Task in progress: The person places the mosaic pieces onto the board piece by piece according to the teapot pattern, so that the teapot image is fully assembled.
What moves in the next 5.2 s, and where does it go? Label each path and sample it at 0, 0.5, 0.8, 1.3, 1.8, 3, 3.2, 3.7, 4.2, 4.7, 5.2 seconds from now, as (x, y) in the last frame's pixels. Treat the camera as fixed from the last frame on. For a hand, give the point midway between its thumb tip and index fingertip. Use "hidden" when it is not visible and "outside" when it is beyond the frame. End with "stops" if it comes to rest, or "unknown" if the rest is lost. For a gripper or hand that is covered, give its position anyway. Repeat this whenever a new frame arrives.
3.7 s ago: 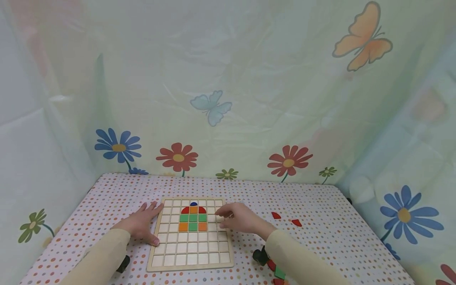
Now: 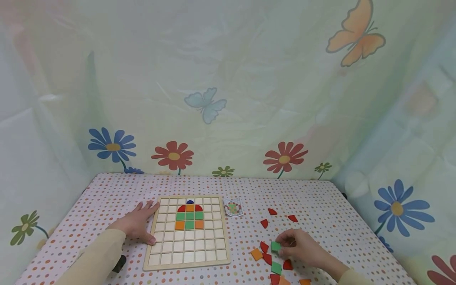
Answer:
green square tile: (276, 247) (247, 231) (225, 230) (203, 231) (194, 231) (199, 234) stops
right hand: (286, 247) (257, 232) (236, 230) (214, 232) (205, 233) (209, 236) (210, 234) (211, 234) (222, 232) (262, 240) (287, 262)

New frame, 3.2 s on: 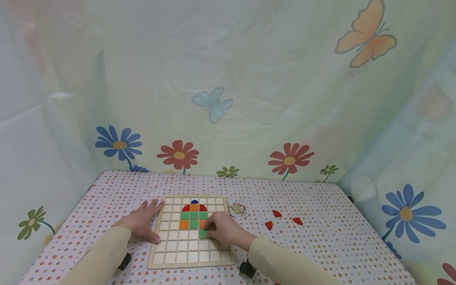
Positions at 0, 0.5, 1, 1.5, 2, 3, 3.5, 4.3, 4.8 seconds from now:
green square tile: (281, 271) (281, 271) (281, 271) (281, 271) (281, 271) (282, 269) (280, 261) (227, 246) (207, 243)
right hand: (214, 234) (215, 234) (226, 232) (267, 241) (291, 265) (292, 268) (291, 263) (238, 247) (219, 245)

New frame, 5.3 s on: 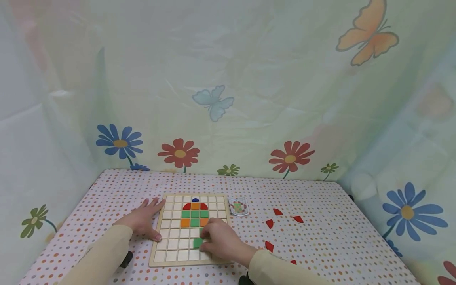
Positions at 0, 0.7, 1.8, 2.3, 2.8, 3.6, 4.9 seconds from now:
green square tile: (198, 243) (195, 243) (185, 232) stops
right hand: (210, 245) (207, 245) (198, 234) (197, 233) (198, 234) (248, 236) outside

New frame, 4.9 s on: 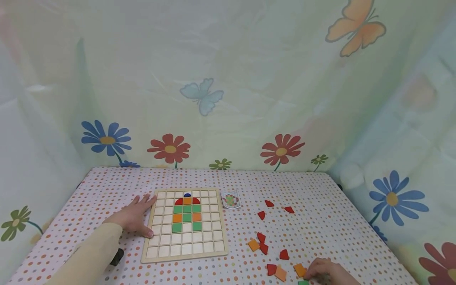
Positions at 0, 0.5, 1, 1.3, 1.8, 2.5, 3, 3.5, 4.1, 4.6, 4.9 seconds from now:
green square tile: (304, 283) (284, 264) (265, 246) (232, 235) (204, 231) (193, 230) (188, 237) stops

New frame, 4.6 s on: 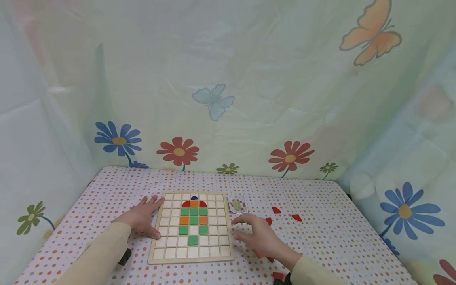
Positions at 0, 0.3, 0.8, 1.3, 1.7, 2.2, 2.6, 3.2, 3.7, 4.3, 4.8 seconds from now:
orange square tile: (259, 255) (259, 255) (259, 255) (261, 252) (261, 252) (246, 244) (223, 241) (206, 241) stops
right hand: (242, 230) (265, 233) (270, 251) (271, 253) (271, 252) (256, 247) (233, 244) (218, 245) stops

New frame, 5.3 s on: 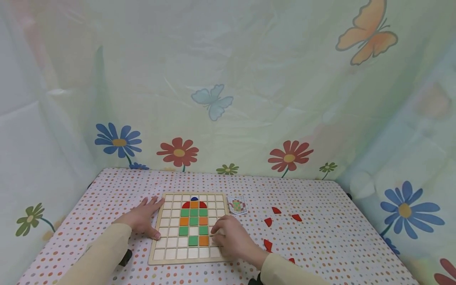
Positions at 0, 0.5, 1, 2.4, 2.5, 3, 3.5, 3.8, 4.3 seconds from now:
orange square tile: (307, 280) (307, 280) (307, 280) (306, 278) (305, 276) (260, 248) (213, 236) (197, 238) (184, 241)
right hand: (222, 239) (254, 237) (298, 255) (316, 275) (314, 273) (270, 249) (225, 238) (210, 239) (196, 242)

